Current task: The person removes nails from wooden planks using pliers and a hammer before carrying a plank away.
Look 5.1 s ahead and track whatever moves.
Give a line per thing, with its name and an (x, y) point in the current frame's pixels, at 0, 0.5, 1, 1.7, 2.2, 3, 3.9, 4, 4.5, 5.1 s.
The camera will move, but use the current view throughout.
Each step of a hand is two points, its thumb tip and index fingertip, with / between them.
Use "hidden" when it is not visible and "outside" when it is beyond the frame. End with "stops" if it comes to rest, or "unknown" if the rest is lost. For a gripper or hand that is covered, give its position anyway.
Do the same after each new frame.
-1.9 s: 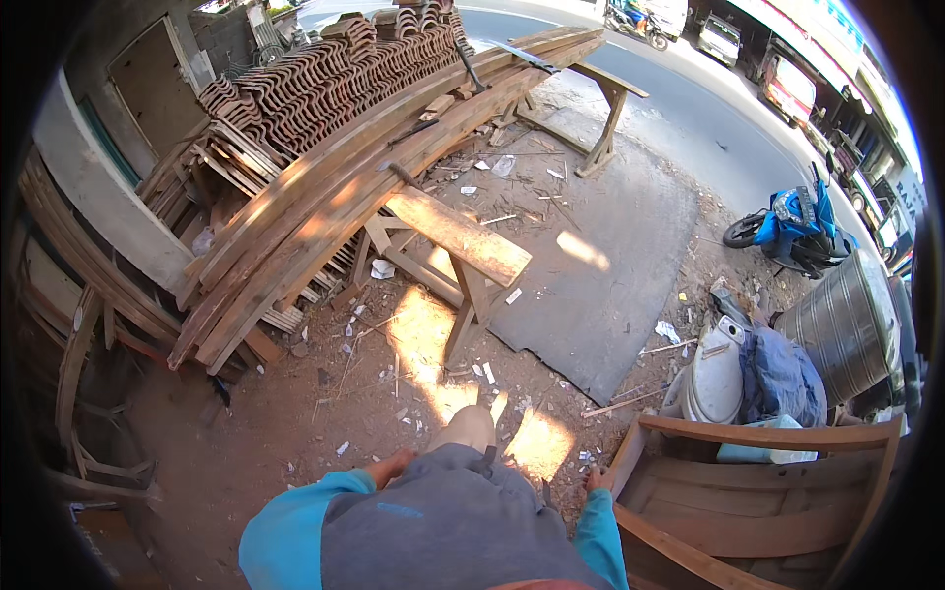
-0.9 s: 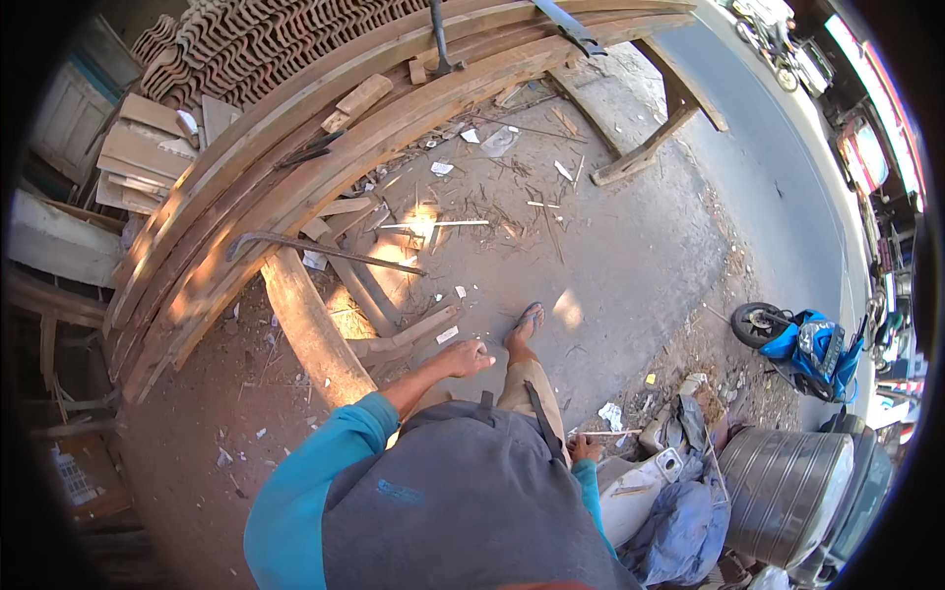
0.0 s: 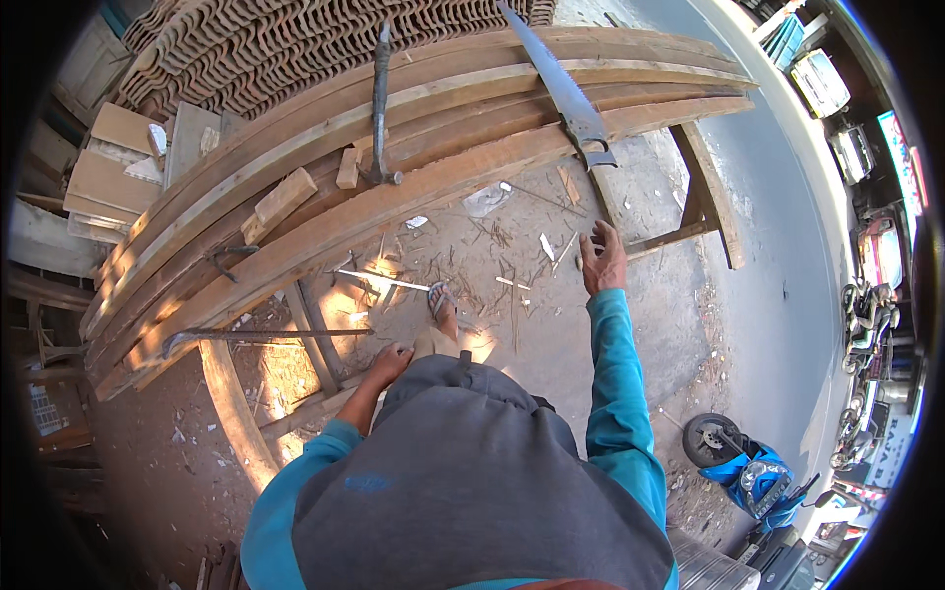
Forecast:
hand saw: (567, 91) (563, 94) (561, 85) (441, 30) (434, 62) stops
claw hammer: (380, 106) (380, 106) (380, 106) (380, 106) (380, 106) (404, 106) (384, 77) (389, 75) (373, 76) (380, 73)
long pale wooden plank: (376, 112) (376, 112) (376, 112) (376, 112) (376, 112) (376, 112) (376, 112) (376, 112) (384, 120) (340, 144)
left hand: (413, 350)/(406, 350) (410, 295)/(403, 299) (453, 328)/(452, 332) (425, 281)/(425, 292) (451, 310)/(451, 326) (377, 159)/(367, 159) (356, 93)/(347, 95) (356, 89)/(345, 94) (335, 91)/(317, 93) (298, 174)/(295, 201)
right hand: (581, 236)/(598, 221) (575, 165)/(590, 153) (589, 152)/(596, 128) (510, 28)/(496, 13) (502, 55)/(489, 48) (407, 112)/(398, 105) (498, 115)/(495, 88) (500, 116)/(495, 90) (499, 116)/(492, 93) (503, 121)/(490, 100)

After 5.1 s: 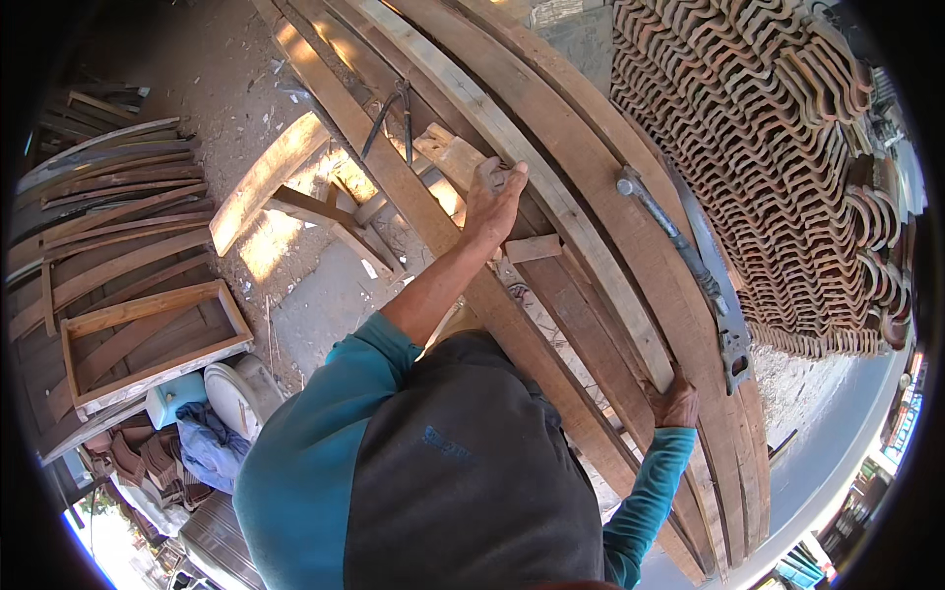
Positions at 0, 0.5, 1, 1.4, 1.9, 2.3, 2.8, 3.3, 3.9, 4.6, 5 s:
long pale wooden plank: (569, 221) (569, 238) (545, 252) (541, 313) (527, 308) (520, 334) (548, 381) (543, 404) (461, 392) (461, 385) (446, 379)
left hand: (519, 173)/(496, 170) (558, 166)/(497, 163) (519, 154)/(457, 140) (420, 166)/(411, 172) (353, 223)/(371, 204) (339, 221)/(363, 218) (376, 209)/(390, 219) (358, 218)/(373, 218) (364, 250)/(370, 251) (375, 257)/(383, 255) (373, 263)/(380, 261)
right hand: (638, 389)/(665, 367) (642, 388)/(668, 368) (637, 414)/(662, 389) (606, 430)/(629, 404) (563, 450)/(582, 421) (610, 500)/(639, 501) (642, 504)/(642, 486) (624, 518)/(632, 505) (550, 507)/(550, 497) (534, 521)/(533, 525) (619, 433)/(638, 433)

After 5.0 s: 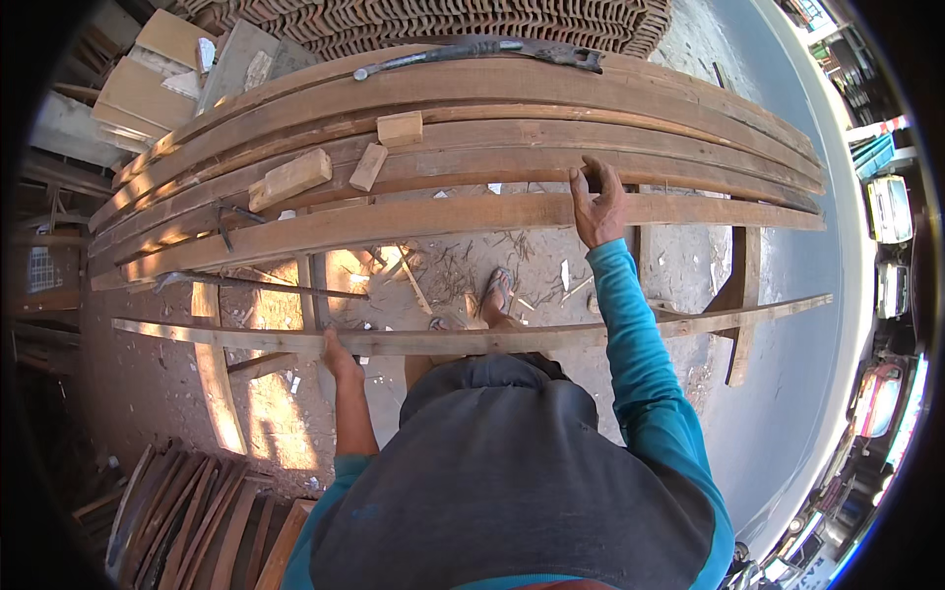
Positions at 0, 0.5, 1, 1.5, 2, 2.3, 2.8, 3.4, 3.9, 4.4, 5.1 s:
claw hammer: (436, 55) (464, 46) (453, 21) (431, 293) (509, 310) (523, 350) (444, 368) (423, 374) (412, 369) (414, 378) (400, 396)
long pale wooden plank: (472, 341) (402, 344) (395, 346) (396, 349) (406, 359) (409, 353) (375, 333) (369, 330) (370, 330) (369, 338) (364, 339)
left hand: (326, 329)/(334, 328) (329, 332)/(328, 337) (332, 330)/(331, 336) (336, 320)/(332, 331) (367, 365)/(328, 348) (348, 346)/(329, 311) (358, 336)/(349, 304) (359, 338)/(351, 304) (360, 336)/(353, 302) (361, 342)/(353, 307) (367, 342)/(357, 310)
right hand: (571, 176)/(583, 161) (482, 44)/(473, 33) (477, 29)/(485, 11) (482, 330)/(489, 276) (508, 346)/(518, 330) (516, 368)/(521, 367) (434, 369)/(435, 377) (415, 369)/(418, 379) (405, 374)/(419, 381) (406, 387)/(425, 391) (398, 413)/(414, 411)

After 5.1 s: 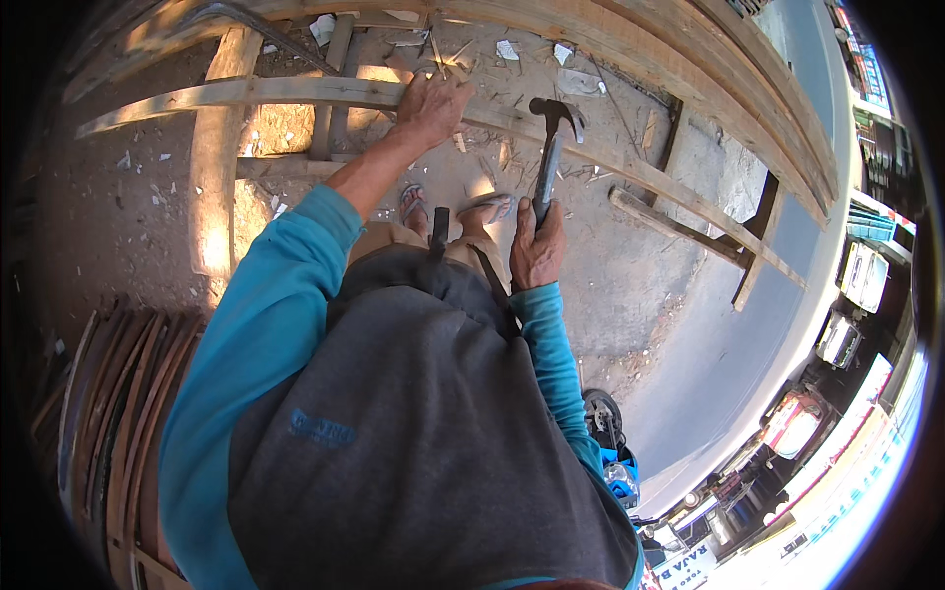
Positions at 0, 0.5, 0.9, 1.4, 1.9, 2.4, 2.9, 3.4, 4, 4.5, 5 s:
claw hammer: (546, 177) (603, 204) (584, 191) (625, 176) (571, 64) (582, 175) (559, 84) (612, 117) (490, 119) (712, 189) (622, 219)
long pale wooden plank: (487, 114) (487, 114) (494, 116) (503, 118) (502, 119) (490, 118) (495, 117) (493, 117) (494, 116) (517, 123) (578, 146)
right hand: (524, 203)/(536, 207) (552, 211)/(554, 221) (575, 206)/(573, 191) (607, 165)/(621, 147) (532, 34)/(550, 45) (582, 238)/(591, 216) (537, 34)/(557, 78) (641, 49)/(639, 88) (542, 52)/(542, 61) (805, 236)/(778, 246) (581, 208)/(597, 220)

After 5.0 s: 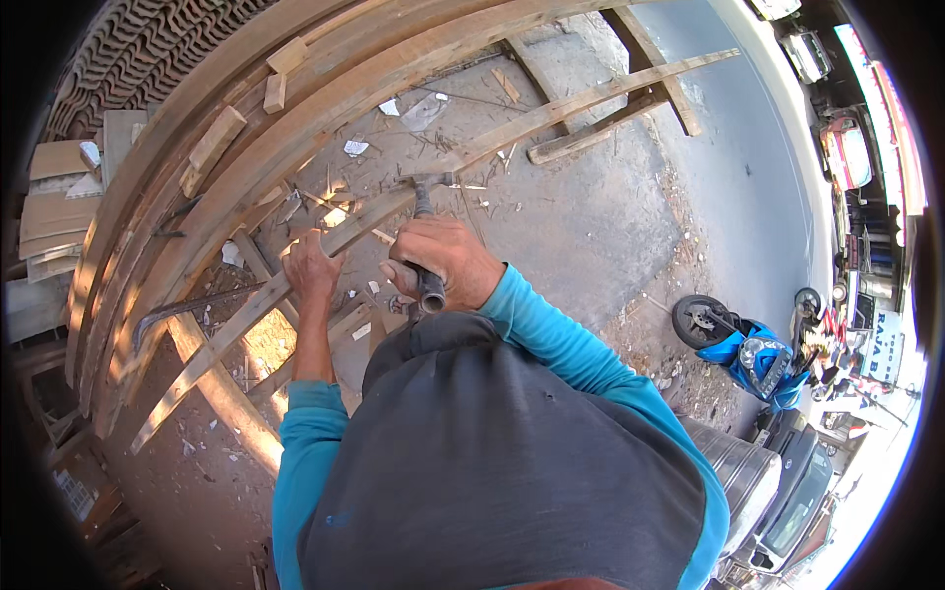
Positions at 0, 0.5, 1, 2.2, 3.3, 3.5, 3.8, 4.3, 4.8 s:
claw hammer: (425, 236) (552, 206) (689, 164) (646, 29) (644, 38) (647, 34) (663, 31) (646, 38) (649, 38)
long pale wooden plank: (406, 192) (425, 177) (504, 134) (500, 164) (507, 146) (506, 145) (510, 144) (504, 153) (476, 168)
left hand: (343, 256)/(320, 234) (343, 257)/(316, 231) (469, 193)/(455, 167) (516, 162)/(496, 143) (507, 152)/(489, 141) (506, 153)/(488, 139) (510, 151)/(497, 136) (506, 156)/(493, 143) (504, 159)/(493, 145)
right hand: (387, 266)/(406, 259) (546, 167)/(548, 189) (713, 155)/(703, 157) (687, 15)/(669, 28) outside/(662, 8) outside/(652, 6) (687, 1)/(679, 18) (677, 10)/(671, 28) (686, 8)/(678, 25)

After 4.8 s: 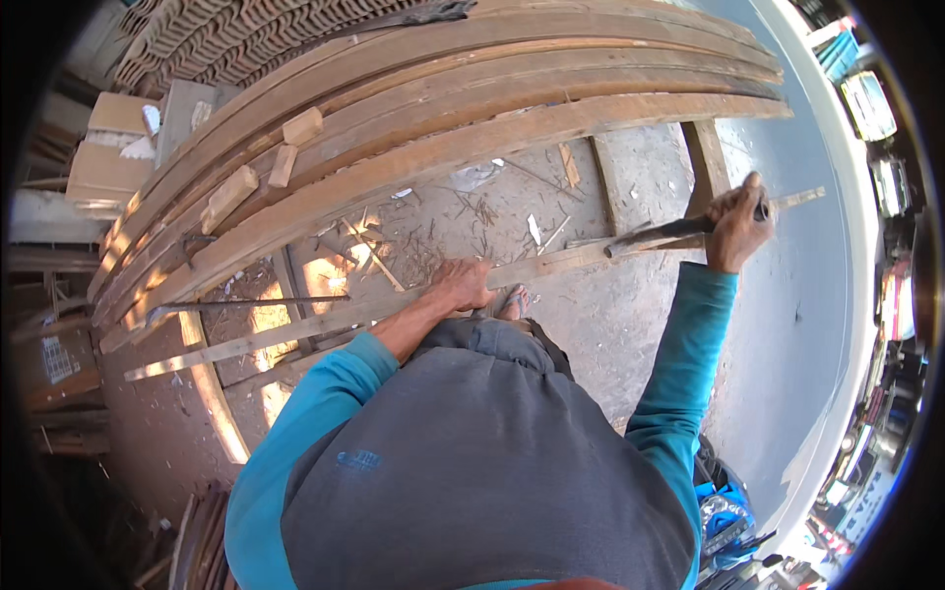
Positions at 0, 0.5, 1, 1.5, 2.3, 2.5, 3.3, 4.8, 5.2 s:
claw hammer: (679, 229) (598, 203) (453, 100) (446, 132) stops
long pale wooden plank: (472, 282) (436, 289) (387, 306) (396, 309) (456, 289) (456, 289) (524, 264) (547, 282) (546, 287)
black pincer pliers: (193, 246) (193, 246) (193, 246) (201, 254) (369, 245) (554, 352) (613, 340) (629, 323) (619, 312)
left hand: (492, 292)/(489, 270) (503, 290)/(495, 267) (230, 239)/(212, 244) (202, 257)/(208, 272) (328, 309)/(343, 309) (506, 383)/(509, 368) (495, 295)/(498, 253) (480, 324)/(505, 272) (469, 310)/(496, 275)
right hand: (760, 176)/(740, 199) (609, 92)/(612, 120) (573, 89)/(554, 97) (582, 228)/(582, 233) (497, 322)/(479, 293) (532, 365)/(503, 338) (609, 363)/(604, 340) (619, 326)/(610, 347) (604, 323)/(593, 341)

